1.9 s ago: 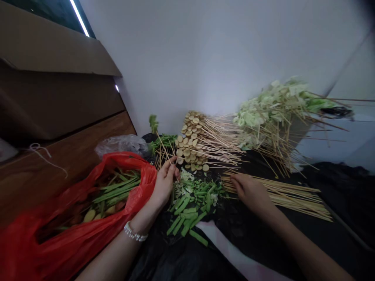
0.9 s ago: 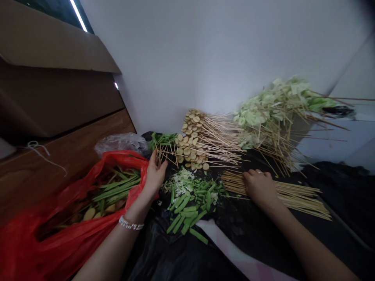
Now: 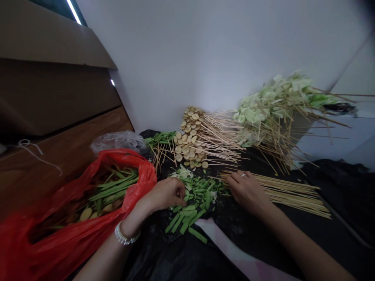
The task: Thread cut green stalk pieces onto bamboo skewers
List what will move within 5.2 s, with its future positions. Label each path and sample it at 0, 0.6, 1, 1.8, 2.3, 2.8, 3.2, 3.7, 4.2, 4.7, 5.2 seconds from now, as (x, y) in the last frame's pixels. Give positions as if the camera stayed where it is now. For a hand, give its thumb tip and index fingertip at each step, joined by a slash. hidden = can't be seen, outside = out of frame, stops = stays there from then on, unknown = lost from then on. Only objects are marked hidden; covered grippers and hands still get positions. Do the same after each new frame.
bamboo skewer: (249, 193) (244, 197) (245, 197) (245, 198) (246, 198) (246, 201) (243, 202) (244, 207) (240, 206) (242, 198) (243, 198)
green stalk piece: hidden (188, 182) (190, 181) (191, 175) (193, 178) (194, 179) (193, 177) (195, 179) (205, 187) (215, 181) (215, 182)
left hand: (185, 205)/(184, 199) (192, 177)/(190, 177) (195, 178)/(194, 175) (193, 177)/(196, 173) (193, 179)/(197, 174) (198, 181)/(199, 177) (195, 178)/(192, 175) (197, 181)/(194, 178) (205, 189)/(203, 187) (189, 172)/(190, 169) (179, 178)/(186, 177)
right hand: (231, 184)/(229, 184) (222, 191)/(215, 184) (223, 191)/(215, 184) (223, 190)/(215, 184) (222, 191)/(214, 185) (222, 194)/(213, 188) (221, 191)/(214, 189) (222, 196)/(213, 196) (215, 196)/(207, 195) (224, 188)/(216, 187) (225, 189)/(217, 187)

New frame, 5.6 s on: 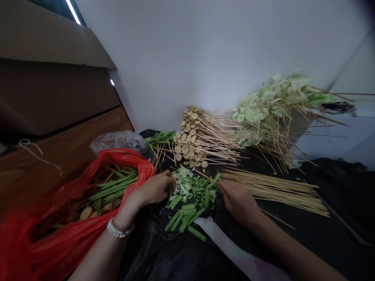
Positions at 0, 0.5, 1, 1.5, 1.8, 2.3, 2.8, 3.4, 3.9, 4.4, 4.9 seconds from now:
green stalk piece: hidden (178, 180) (188, 170) (187, 170) (188, 170) (190, 173) (192, 175) (207, 180) (207, 180) (209, 179) (206, 183)
green stalk piece: hidden hidden hidden hidden hidden hidden hidden hidden (195, 206) (192, 177) (190, 176)
left hand: (163, 191)/(175, 190) (183, 183)/(185, 180) (189, 176)/(190, 168) (188, 173)/(191, 170) (189, 174)/(190, 171) (190, 177)/(190, 173) (195, 182)/(193, 179) (205, 197)/(202, 194) (200, 215)/(201, 212) (194, 176)/(192, 176) (192, 172)/(195, 173)
right hand: (223, 189)/(215, 187) (221, 189)/(215, 188) (220, 190)/(214, 190) (219, 191)/(213, 191) (219, 191)/(213, 190) (220, 194)/(213, 194) (222, 196)/(212, 194) (220, 190)/(213, 192) (220, 190)/(213, 190) (221, 188)/(215, 187) (219, 192)/(213, 193)

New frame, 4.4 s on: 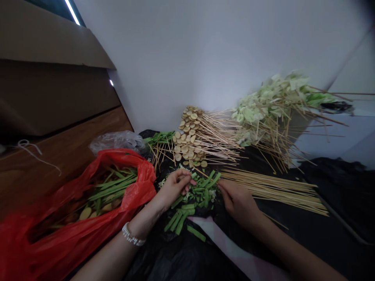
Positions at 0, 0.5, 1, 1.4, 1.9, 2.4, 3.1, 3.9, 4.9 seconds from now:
green stalk piece: (214, 181) (210, 185) (211, 184) (210, 185) (210, 186) (210, 187) (208, 187) (214, 181) (214, 182)
green stalk piece: (209, 179) (205, 183) (207, 183) (206, 183) (206, 184) (205, 185) (204, 186) (210, 180) (210, 180)
green stalk piece: (191, 177) (189, 176) (188, 173) (188, 173) (190, 173) (191, 174) (201, 184) (207, 178) (207, 177)
left hand: (194, 176)/(192, 177) (192, 172)/(194, 173) (189, 174)/(190, 169) (189, 174)/(189, 169) (192, 176)/(190, 171) (192, 177)/(190, 174) (198, 183)/(198, 181) (195, 185)/(201, 182) (197, 185)/(196, 182)
right hand: (221, 188)/(214, 187) (218, 192)/(212, 193) (219, 191)/(212, 191) (218, 191)/(212, 192) (219, 193)/(212, 196) (219, 194)/(213, 198) (218, 195)/(209, 194) (221, 188)/(214, 187) (221, 188)/(214, 187)

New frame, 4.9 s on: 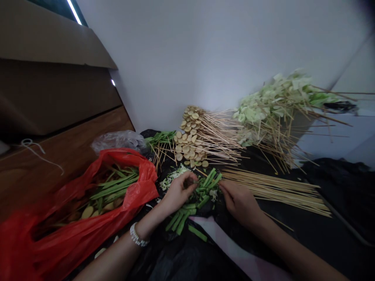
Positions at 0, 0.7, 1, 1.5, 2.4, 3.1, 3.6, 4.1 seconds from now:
green stalk piece: (209, 177) (206, 180) (207, 179) (206, 181) (204, 184) (208, 178) stops
green stalk piece: (190, 183) (192, 171) (190, 172) (190, 173) (196, 180) (204, 176) stops
left hand: (198, 185)/(197, 182) (193, 174)/(192, 171) (191, 172)/(191, 169) (190, 173)/(191, 169) (196, 180)/(195, 179) (134, 190)/(194, 218) unknown
right hand: (223, 188)/(215, 187) (221, 190)/(215, 192) (221, 190)/(215, 193) (220, 191)/(215, 193) (220, 195)/(213, 199) (223, 188)/(215, 185) stops

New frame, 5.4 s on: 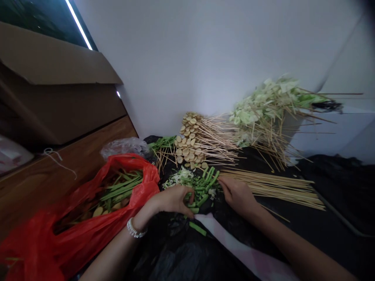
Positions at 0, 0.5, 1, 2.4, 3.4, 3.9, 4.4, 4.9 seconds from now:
bamboo skewer: (240, 193) (241, 193) (239, 193) (236, 198) (236, 198) (236, 199) (235, 200) (237, 193)
green stalk piece: (214, 179) (214, 179) (213, 180) (209, 185) (209, 186) (208, 187) (207, 187) (212, 180)
green stalk piece: (210, 176) (211, 177) (210, 177) (205, 184) (205, 184) (204, 186) (204, 186) (208, 178)
green stalk piece: (208, 175) (208, 175) (207, 176) (202, 183) (202, 184) (201, 184) (200, 185) (206, 177)
green stalk piece: (204, 173) (204, 174) (204, 175) (199, 183) (198, 182) (197, 183) (196, 183) (202, 175)
green stalk piece: hidden (189, 186) (184, 172) (187, 175) (188, 175) (189, 177) (193, 181) (199, 174)
left hand: (194, 215)/(192, 203) (195, 188)/(192, 193) (189, 176)/(189, 170) (189, 175)/(192, 172) (188, 178)/(188, 175) (190, 180)/(189, 177) (194, 184)/(193, 182) (187, 184)/(187, 183)
right hand: (221, 183)/(216, 184) (221, 183)/(216, 185) (220, 184)/(216, 186) (216, 191)/(211, 193) (217, 192)/(212, 195) (217, 193)/(211, 194) (216, 194)/(209, 196) (220, 185)/(213, 184)

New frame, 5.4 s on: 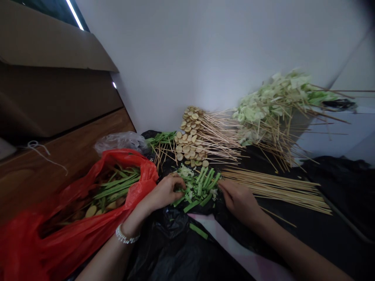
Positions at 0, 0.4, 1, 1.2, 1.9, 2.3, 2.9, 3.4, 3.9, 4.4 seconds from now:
bamboo skewer: (241, 196) (242, 197) (240, 199) (239, 199) (240, 201) (240, 204) (239, 203) (244, 194) (242, 195) (241, 200)
green stalk piece: (214, 182) (214, 182) (210, 186) (210, 186) (210, 187) (210, 188) (209, 188) (217, 179) (216, 179) (210, 185)
green stalk piece: (210, 180) (210, 179) (207, 184) (207, 184) (206, 185) (205, 187) (205, 187) (213, 175) (212, 176) (206, 184)
green stalk piece: (207, 178) (207, 178) (203, 183) (203, 183) (203, 185) (202, 186) (201, 186) (210, 174) (209, 175) (203, 182)
green stalk piece: (203, 176) (203, 176) (199, 181) (199, 181) (199, 183) (198, 184) (197, 184) (206, 172) (205, 173) (200, 181)
green stalk piece: (200, 175) (200, 175) (196, 180) (196, 180) (195, 182) (195, 184) (194, 184) (203, 170) (202, 171) (197, 179)
green stalk piece: (180, 190) (183, 170) (188, 172) (189, 172) (189, 176) (190, 180) (191, 182) (201, 169) (199, 170) (194, 179)
left hand: (183, 193)/(186, 191) (185, 173)/(182, 173) (190, 178)/(187, 174) (190, 178)/(188, 174) (188, 178)/(188, 176) (191, 181)/(189, 178) (193, 183)/(191, 181) (203, 196)/(208, 190) (194, 186)/(193, 182) (190, 178)/(190, 172)
right hand: (222, 187)/(215, 187) (221, 188)/(215, 189) (218, 192)/(213, 193) (219, 192)/(213, 194) (219, 194)/(213, 196) (219, 196)/(213, 199) (218, 196)/(212, 199) (224, 183)/(217, 182) (223, 185)/(217, 186) (218, 191)/(214, 194)

